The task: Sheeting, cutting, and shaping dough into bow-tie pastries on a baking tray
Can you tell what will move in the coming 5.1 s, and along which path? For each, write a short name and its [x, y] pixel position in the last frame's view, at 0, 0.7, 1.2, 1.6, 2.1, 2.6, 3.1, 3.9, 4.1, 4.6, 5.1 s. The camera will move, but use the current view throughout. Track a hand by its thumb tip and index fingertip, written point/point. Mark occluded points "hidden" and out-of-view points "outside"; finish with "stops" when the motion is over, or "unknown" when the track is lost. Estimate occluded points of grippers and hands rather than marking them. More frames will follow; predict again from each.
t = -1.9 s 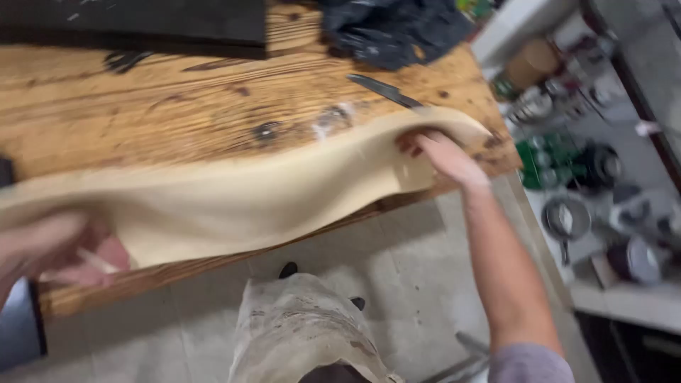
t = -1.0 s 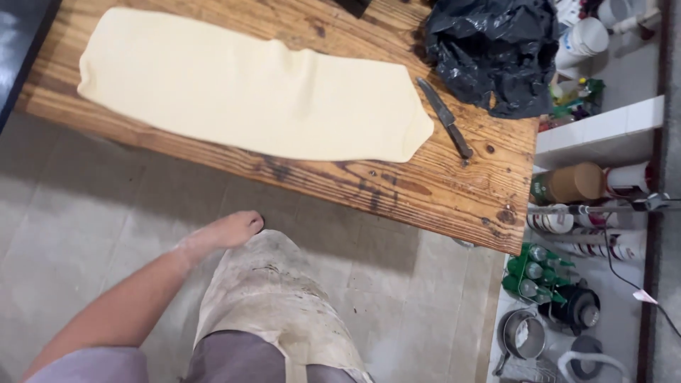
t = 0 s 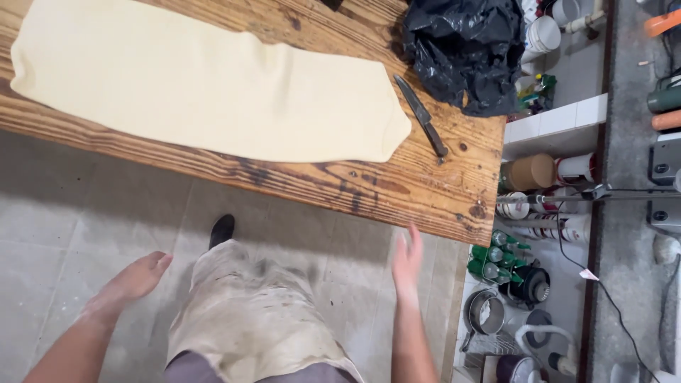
long pale dough sheet: [208, 90] [223, 99] [223, 92] [225, 100] [251, 117] [239, 112] [224, 80] [195, 48] [192, 51] [239, 106] [236, 114]
left hand: [171, 255]/[168, 259] [227, 162]/[241, 163] [300, 106]/[288, 75] [357, 155]/[363, 123] [93, 62]/[48, 40] [47, 104]/[41, 98] [69, 80]/[49, 38] outside/[38, 2] outside [76, 83]/[78, 49] [227, 136]/[236, 103]
right hand: [404, 241]/[415, 231] [392, 179]/[409, 178] [392, 136]/[406, 127] [402, 103]/[408, 105] [398, 108]/[401, 104] [378, 107]/[391, 95] [60, 20]/outside outside outside [281, 138]/[306, 130] [374, 191]/[395, 200]

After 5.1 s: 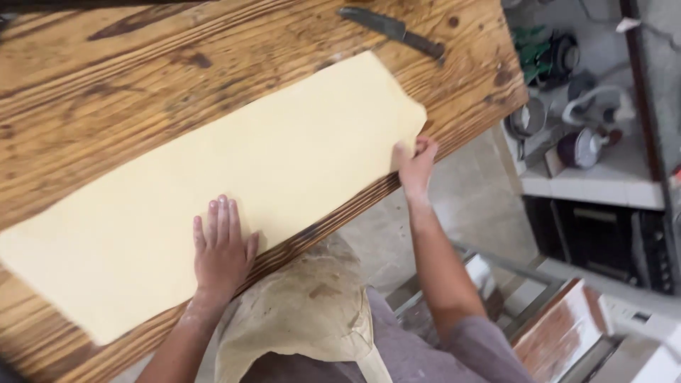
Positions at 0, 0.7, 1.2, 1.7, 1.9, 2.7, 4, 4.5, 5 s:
dark-handled kitchen knife: [396, 31] [399, 23] [413, 47] [164, 242] [51, 277] [97, 314] outside [194, 365] [286, 335]
short thin dough trimming: hidden hidden hidden hidden hidden [57, 326] [54, 346] outside hidden
left hand: [257, 235]/[233, 200] [179, 226]/[137, 215] [71, 234]/[24, 216] outside outside unknown
right hand: [397, 144]/[421, 135] [429, 44]/[439, 18] [427, 74]/[427, 76] [154, 288]/[155, 250] [39, 335]/[24, 288] [95, 378]/[90, 338] outside outside/[195, 363] [273, 373]/[291, 336]

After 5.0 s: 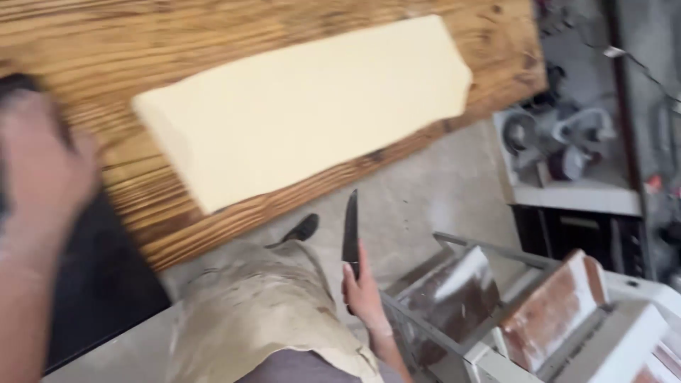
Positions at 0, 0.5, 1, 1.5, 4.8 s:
dark-handled kitchen knife: [351, 245] [459, 234] [434, 115] [339, 113] [429, 108]
left hand: [136, 146]/[113, 118] [280, 178]/[246, 153] [246, 185]/[224, 180] [209, 200]/[206, 199] unknown
right hand: [347, 267]/[360, 241] [452, 253]/[451, 248] [445, 143]/[437, 129] [373, 118]/[345, 105] [460, 101]/[433, 99]

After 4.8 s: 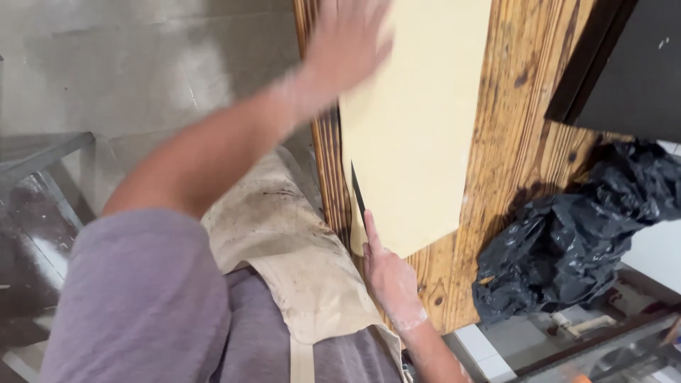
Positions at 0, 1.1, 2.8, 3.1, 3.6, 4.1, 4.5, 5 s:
dark-handled kitchen knife: [361, 204] [413, 302] [390, 265] [407, 283] [459, 249] [438, 259] [390, 256] [361, 308]
long thin dough trimming: [345, 138] [349, 176] hidden hidden hidden hidden hidden hidden
wedge-shaped dough scrap: hidden hidden hidden hidden hidden [527, 297] [527, 297] [504, 311]
right hand: [364, 246]/[371, 210] [395, 322]/[422, 303] [368, 253]/[393, 274] [388, 282]/[411, 292] [434, 260]/[458, 253] [410, 274]/[432, 266] [360, 258]/[383, 264] [339, 303]/[354, 306]

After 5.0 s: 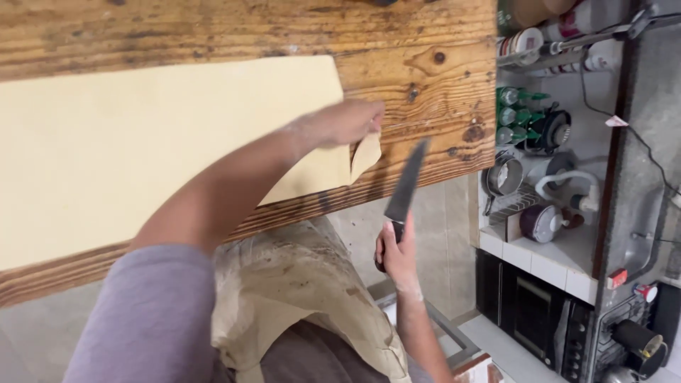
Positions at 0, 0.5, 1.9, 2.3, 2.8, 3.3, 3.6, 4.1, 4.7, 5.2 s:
dark-handled kitchen knife: [402, 197] [456, 163] [225, 156] [202, 148] [246, 166] [230, 129] [88, 177] outside outside outside
wedge-shaped dough scrap: [367, 151] [564, 253] hidden hidden hidden hidden hidden hidden hidden hidden
left hand: [376, 131]/[374, 128] [435, 159]/[437, 161] [235, 305]/[242, 261] [6, 271]/[22, 272] outside outside outside outside outside outside
right hand: [389, 224]/[399, 202] [432, 213]/[436, 179] [250, 193]/[250, 178] [213, 189]/[220, 181] [248, 200]/[254, 195] [243, 162]/[238, 142] [137, 198]/[105, 163] [24, 258]/outside outside outside

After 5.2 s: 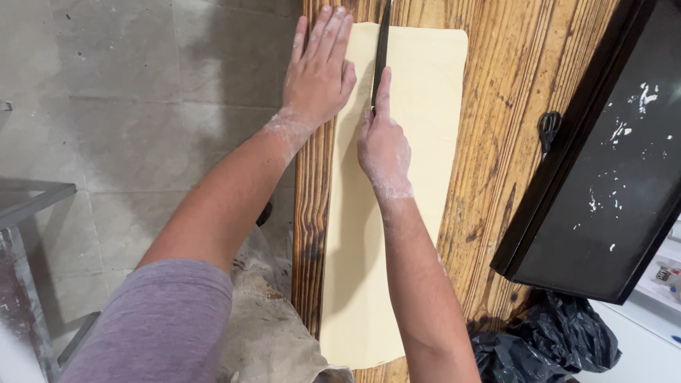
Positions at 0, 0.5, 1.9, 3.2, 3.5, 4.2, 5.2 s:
dark-handled kitchen knife: [380, 59] [377, 58] [352, 324] [410, 107] [411, 54] [391, 173] [371, 361]
left hand: [352, 62]/[350, 17] [368, 80]/[375, 33] [352, 293]/[351, 258] [362, 180]/[358, 135] [387, 102]/[381, 57] unknown
right hand: [368, 109]/[391, 70] [363, 110]/[386, 71] [350, 356]/[363, 324] [397, 150]/[422, 113] [400, 94]/[422, 56] [382, 216]/[399, 184] outside/[375, 364]

